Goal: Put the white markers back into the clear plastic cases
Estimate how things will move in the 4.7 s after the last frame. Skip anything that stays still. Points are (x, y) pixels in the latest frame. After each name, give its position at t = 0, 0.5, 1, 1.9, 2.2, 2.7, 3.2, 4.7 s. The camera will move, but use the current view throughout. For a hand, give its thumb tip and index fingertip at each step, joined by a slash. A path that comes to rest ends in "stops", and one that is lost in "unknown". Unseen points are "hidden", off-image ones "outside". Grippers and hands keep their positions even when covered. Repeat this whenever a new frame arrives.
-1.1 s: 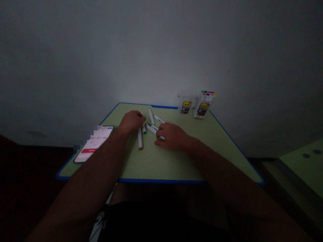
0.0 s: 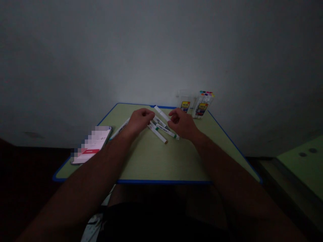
white marker with dark blue ends: (163, 114) (161, 116) (162, 114) (165, 117) (164, 116) (163, 114) (162, 113) (155, 110)
right hand: (170, 122)/(170, 117) (168, 122)/(167, 116) (169, 120)/(169, 119) (170, 121)/(171, 119) (170, 120)/(172, 119) (171, 118)/(173, 116) (171, 115)/(173, 111) (166, 122)/(167, 122)

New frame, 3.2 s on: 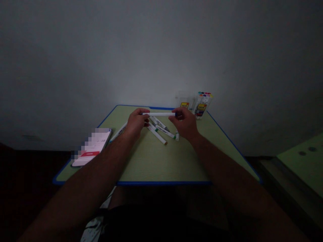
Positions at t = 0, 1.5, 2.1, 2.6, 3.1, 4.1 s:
white marker with dark blue ends: (160, 114) (154, 112) (155, 115) (160, 119) (165, 114) (184, 104)
left hand: (149, 116)/(149, 113) (152, 110)/(149, 111) (157, 117)/(158, 113) (160, 122)/(162, 118) (157, 119)/(158, 116) (157, 122)/(158, 118)
right hand: (170, 117)/(172, 113) (165, 123)/(167, 123) (166, 118)/(167, 118) (166, 118)/(167, 117) (179, 109)/(179, 109) (199, 100)/(202, 100)

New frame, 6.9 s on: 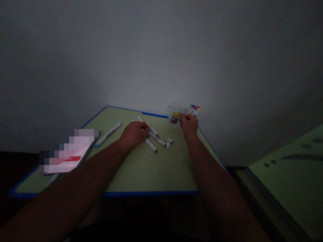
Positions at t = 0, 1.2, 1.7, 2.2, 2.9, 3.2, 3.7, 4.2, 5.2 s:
white marker with brown ends: (150, 144) (150, 144) (146, 141) (147, 141) (147, 131) (152, 123) (153, 120) stops
left hand: (148, 129)/(149, 130) (136, 127)/(139, 126) (137, 126)/(139, 126) (137, 127)/(137, 130) (135, 120)/(136, 121) (136, 116)/(135, 116) (137, 116)/(138, 114) (139, 118)/(139, 114) (141, 117)/(139, 114)
right hand: (181, 113)/(179, 117) (154, 140)/(157, 141) (151, 151)/(155, 148) (150, 152)/(156, 149) (155, 142)/(157, 141) (162, 130)/(164, 130) (167, 122)/(166, 124) stops

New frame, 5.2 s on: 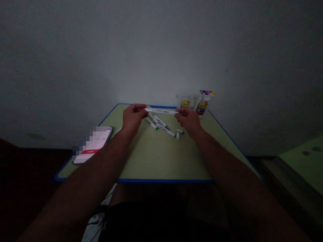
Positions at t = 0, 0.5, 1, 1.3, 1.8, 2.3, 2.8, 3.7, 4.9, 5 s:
white marker with brown ends: (161, 111) (161, 112) (158, 114) (155, 115) (155, 116) (155, 115) (155, 114) (155, 123) (165, 113) (165, 113)
left hand: (147, 110)/(145, 107) (147, 110)/(145, 107) (146, 107)/(144, 104) (146, 105)/(147, 104) (150, 106)/(146, 105) (153, 109)/(152, 109) (155, 112)/(155, 110) (159, 117)/(158, 118) (153, 113)/(151, 113) (152, 112)/(151, 113)
right hand: (174, 114)/(176, 112) (174, 115)/(175, 113) (169, 123)/(171, 121) (164, 129)/(167, 126) (163, 131)/(166, 129) (163, 130)/(166, 128) (162, 130)/(165, 128) (170, 113)/(170, 113) (179, 109)/(180, 110) (179, 109)/(179, 110)

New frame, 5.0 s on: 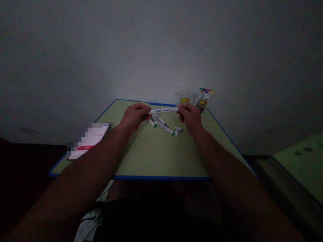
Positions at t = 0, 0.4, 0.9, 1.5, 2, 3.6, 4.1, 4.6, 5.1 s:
white marker with brown ends: (164, 110) (163, 110) (164, 109) (164, 109) (163, 109) (216, 89) (221, 83) (214, 91) (207, 97)
left hand: (151, 109)/(149, 110) (151, 109)/(149, 110) (150, 109)/(148, 109) (151, 110)/(148, 109) (152, 113)/(149, 108) (155, 115)/(155, 116) stops
right hand: (178, 106)/(178, 108) (178, 107)/(178, 108) (176, 110)/(176, 104) (175, 109)/(176, 105) (176, 109)/(176, 104) (240, 78)/(239, 80) (237, 68)/(240, 65) unknown

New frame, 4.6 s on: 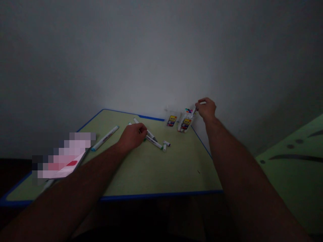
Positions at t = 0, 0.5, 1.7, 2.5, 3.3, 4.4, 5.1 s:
white marker with brown ends: (197, 112) (192, 116) hidden hidden hidden hidden hidden
white marker with turquoise ends: (105, 138) (105, 138) (105, 138) (114, 147) (134, 147) (135, 147) (152, 133)
left hand: (146, 131)/(147, 133) (146, 131)/(147, 133) (131, 124)/(133, 124) (125, 136)/(124, 134) (134, 138)/(131, 130) (137, 135)/(135, 131) (143, 125)/(140, 117)

